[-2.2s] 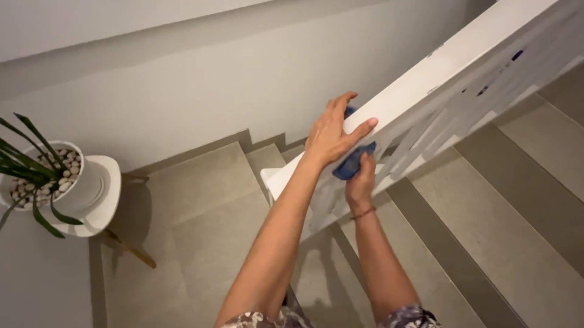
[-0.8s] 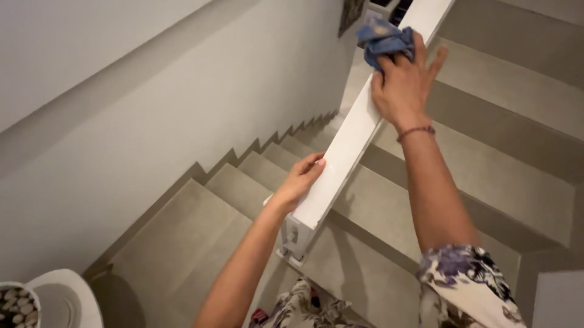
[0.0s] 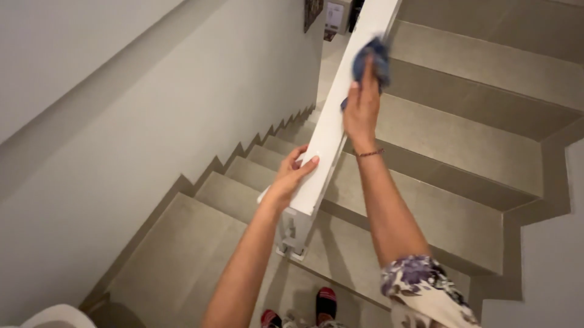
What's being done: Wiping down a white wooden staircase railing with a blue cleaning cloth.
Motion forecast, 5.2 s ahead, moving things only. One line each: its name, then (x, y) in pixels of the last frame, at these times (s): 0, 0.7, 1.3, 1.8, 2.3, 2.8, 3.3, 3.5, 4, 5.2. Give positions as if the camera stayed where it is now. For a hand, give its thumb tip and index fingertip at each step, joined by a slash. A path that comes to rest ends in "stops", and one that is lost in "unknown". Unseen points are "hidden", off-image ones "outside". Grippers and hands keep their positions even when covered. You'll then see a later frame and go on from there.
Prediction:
blue cleaning cloth: (371, 62) (342, 171) (347, 172) (346, 175) (334, 191) (371, 196) (311, 174) (301, 201) (341, 249) (341, 178)
left hand: (316, 158)/(313, 147) (334, 154)/(300, 135) (338, 154)/(301, 132) (339, 156)/(308, 136) (342, 145)/(319, 129) (324, 157)/(319, 160) (271, 170)/(277, 166) (287, 184)/(283, 180) (338, 251)/(325, 236) (319, 186)/(304, 172)
right hand: (351, 88)/(362, 68) (362, 139)/(326, 136) (368, 147)/(337, 142) (365, 149)/(341, 146) (332, 175)/(322, 168) (374, 185)/(365, 180) (307, 193)/(305, 180) (308, 221)/(303, 213) (348, 229)/(335, 232) (324, 206)/(317, 185)

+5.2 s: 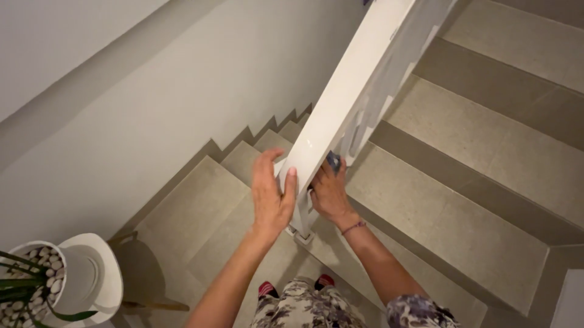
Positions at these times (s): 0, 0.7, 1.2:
blue cleaning cloth: (334, 162) (343, 147) (341, 169)
left hand: (291, 168)/(279, 151) (312, 157)/(295, 138) (310, 155)/(294, 140)
right hand: (312, 188)/(307, 165) (343, 157)/(352, 136) (347, 174)/(343, 164)

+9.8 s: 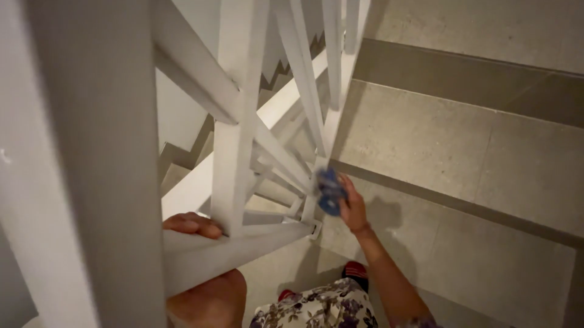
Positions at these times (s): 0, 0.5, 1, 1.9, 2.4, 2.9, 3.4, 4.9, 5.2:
blue cleaning cloth: (329, 190) (332, 212) (317, 214) (301, 212) (253, 260) (241, 254) (244, 277) (187, 287) (212, 253)
right hand: (341, 200)/(340, 177) (342, 208)/(337, 190) (314, 212)/(317, 202) (300, 213)/(292, 205) (262, 251)/(253, 238) (218, 295)/(215, 268) (225, 296)/(229, 272) outside/(61, 313) outside/(61, 318)

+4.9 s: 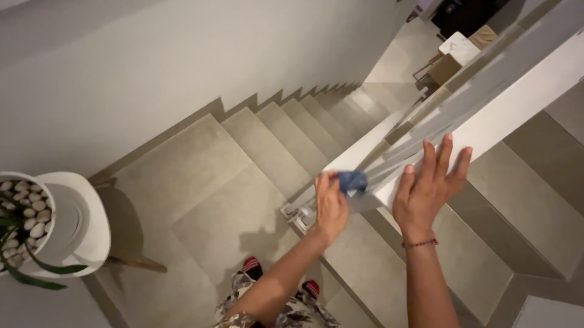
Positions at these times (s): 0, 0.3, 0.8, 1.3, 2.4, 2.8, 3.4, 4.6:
blue cleaning cloth: (351, 182) (339, 175) (353, 222) (346, 187) (317, 196) (319, 198) (340, 190) (348, 175)
left hand: (337, 198)/(344, 182) (355, 201)/(364, 188) (349, 224)/(356, 204) (376, 212)/(358, 193) (329, 200)/(327, 201) (327, 199)/(324, 196) (344, 195)/(344, 192) (344, 166)/(344, 164)
right hand: (410, 168)/(425, 143) (409, 169)/(425, 145) (408, 172)/(425, 148) (406, 171)/(416, 145) (385, 186)/(388, 155) (391, 176)/(388, 139) (397, 176)/(388, 157) (491, 173)/(484, 143)

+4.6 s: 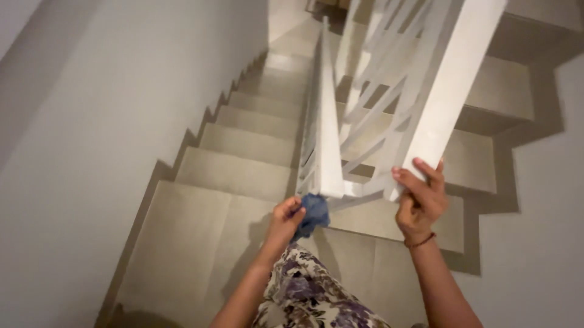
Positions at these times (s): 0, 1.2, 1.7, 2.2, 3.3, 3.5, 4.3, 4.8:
blue cleaning cloth: (312, 214) (388, 179) (461, 145) (427, 185) outside outside outside outside
left hand: (305, 209)/(304, 206) (406, 153)/(416, 148) (442, 120)/(446, 118) (444, 144)/(446, 140) outside outside outside outside
right hand: (414, 189)/(396, 174) (391, 193)/(404, 195) (460, 148)/(475, 149) (437, 198)/(447, 192) outside outside outside outside

